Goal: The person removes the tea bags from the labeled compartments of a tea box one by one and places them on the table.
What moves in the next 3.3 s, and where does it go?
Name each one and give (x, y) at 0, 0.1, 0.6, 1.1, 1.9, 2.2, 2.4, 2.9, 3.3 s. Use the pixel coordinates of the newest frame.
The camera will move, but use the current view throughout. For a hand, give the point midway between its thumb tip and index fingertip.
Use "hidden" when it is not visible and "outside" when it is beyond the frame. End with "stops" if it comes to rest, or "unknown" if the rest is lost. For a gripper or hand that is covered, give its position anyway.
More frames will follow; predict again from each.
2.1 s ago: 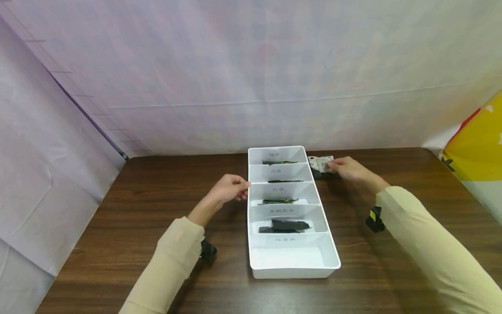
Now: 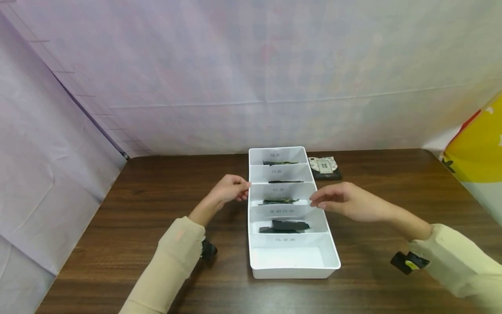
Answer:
green and black tea bag: (290, 225) (290, 225) (290, 225) (290, 225) (292, 229) (292, 229) (293, 230) (297, 226) (299, 221)
right hand: (319, 202) (318, 206) (312, 217) (311, 227) (314, 231) (316, 230) (316, 227) (317, 217) (319, 207)

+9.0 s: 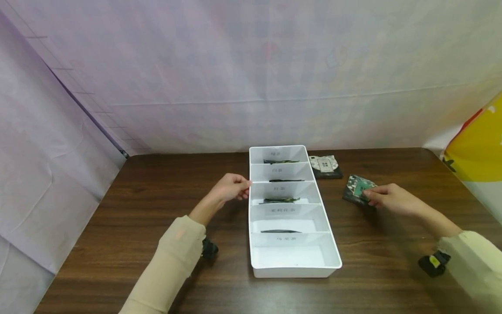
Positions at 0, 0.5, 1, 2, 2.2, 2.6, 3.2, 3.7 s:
green and black tea bag: (361, 190) (360, 181) (359, 175) (353, 166) stops
right hand: (369, 193) (370, 183) (370, 175) (364, 164) stops

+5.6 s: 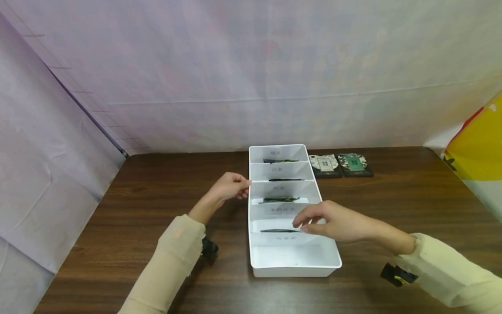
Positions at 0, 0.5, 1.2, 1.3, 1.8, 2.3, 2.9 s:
green and black tea bag: (280, 230) (281, 231) (282, 230) (283, 229) (286, 225) (289, 221) hidden
right hand: (303, 226) (302, 232) (304, 228) (304, 227) (308, 218) (311, 209) unknown

